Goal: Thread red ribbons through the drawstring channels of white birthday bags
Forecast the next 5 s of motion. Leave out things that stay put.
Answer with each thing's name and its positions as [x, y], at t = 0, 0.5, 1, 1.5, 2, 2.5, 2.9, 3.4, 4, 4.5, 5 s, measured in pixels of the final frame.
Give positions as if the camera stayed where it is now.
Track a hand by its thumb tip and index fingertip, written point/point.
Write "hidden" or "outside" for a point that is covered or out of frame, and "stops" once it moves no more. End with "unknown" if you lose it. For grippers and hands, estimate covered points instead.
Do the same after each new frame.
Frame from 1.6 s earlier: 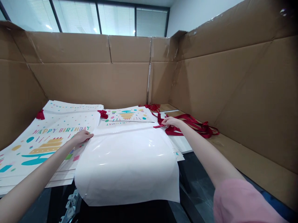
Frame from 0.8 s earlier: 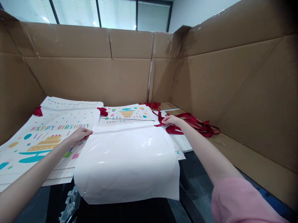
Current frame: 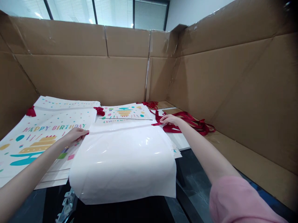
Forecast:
white birthday bag: [125, 157] [125, 157] [125, 156] [125, 157] [125, 157] [124, 157] [124, 157] [122, 157] [125, 161] [130, 162] [127, 160]
right hand: [159, 123]/[160, 122] [159, 122]/[160, 122] [159, 123]/[159, 122] [159, 123]/[160, 123] [160, 124]/[161, 123] [160, 124]/[161, 123] [160, 122]/[160, 122] [131, 135]/[131, 128] [157, 137]/[155, 139] [205, 126]/[196, 122] [199, 122]/[195, 123]

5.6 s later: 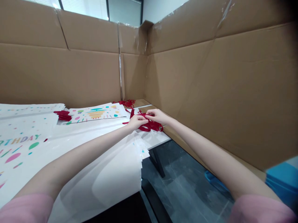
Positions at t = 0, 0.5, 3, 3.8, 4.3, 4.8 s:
red ribbon: hidden hidden outside [48, 125] [87, 117] [107, 127]
left hand: [149, 121]/[146, 124] [144, 121]/[141, 125] [35, 119]/[15, 132] outside outside [16, 157]/[15, 162]
right hand: [146, 116]/[148, 119] [143, 117]/[145, 123] [113, 111]/[112, 110] [85, 119]/[94, 124] [146, 102]/[148, 107] [160, 106]/[162, 106]

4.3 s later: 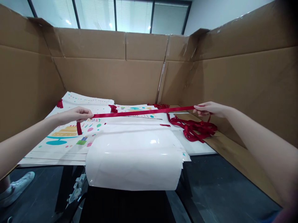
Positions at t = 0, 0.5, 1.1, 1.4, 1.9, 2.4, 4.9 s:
white birthday bag: [134, 154] [134, 154] [134, 154] [141, 154] [149, 157] [148, 149] [143, 130]
red ribbon: [142, 112] [152, 124] [145, 143] [143, 143] [135, 138] [152, 134] [142, 119]
thin metal threading rod: [140, 117] [140, 117] [140, 117] [140, 117] [140, 117] [140, 117] [99, 114]
left hand: [93, 118]/[88, 121] [102, 128]/[99, 131] [114, 144]/[112, 146] [118, 144]/[116, 146] [131, 134]/[128, 137] [133, 122]/[129, 126] unknown
right hand: [193, 108]/[194, 113] [208, 115]/[209, 115] [160, 123]/[158, 122] [151, 148]/[143, 133] [142, 139]/[137, 134] [135, 124]/[135, 128] [128, 103]/[130, 102]

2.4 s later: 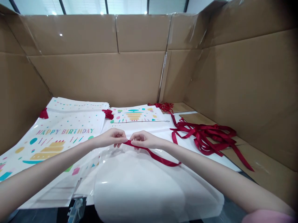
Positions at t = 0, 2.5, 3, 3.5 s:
white birthday bag: [151, 173] [142, 153] stops
red ribbon: [156, 157] [140, 138] [140, 138] [132, 139]
thin metal threading rod: [140, 121] [83, 136] [78, 140] [50, 151]
right hand: [131, 144]/[133, 147] [120, 114]/[123, 111] [119, 121]/[116, 119] [107, 126]/[109, 130]

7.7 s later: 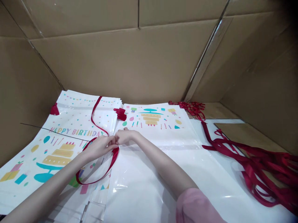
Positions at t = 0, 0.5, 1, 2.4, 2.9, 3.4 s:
red ribbon: [79, 180] [82, 175] [79, 153] [96, 157] [85, 148] [101, 131]
thin metal threading rod: [70, 136] [83, 136] [86, 136] [103, 145] [103, 143] [110, 143]
left hand: [118, 145]/[114, 147] [121, 147]/[115, 145] [114, 145]/[115, 149] [91, 141]/[92, 137] [65, 144]/[60, 137] [94, 154]/[92, 141]

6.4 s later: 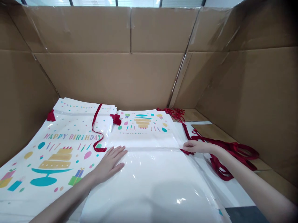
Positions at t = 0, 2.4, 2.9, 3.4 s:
white birthday bag: [149, 178] hidden [148, 180] [150, 188]
red ribbon: [94, 126] hidden hidden [199, 136]

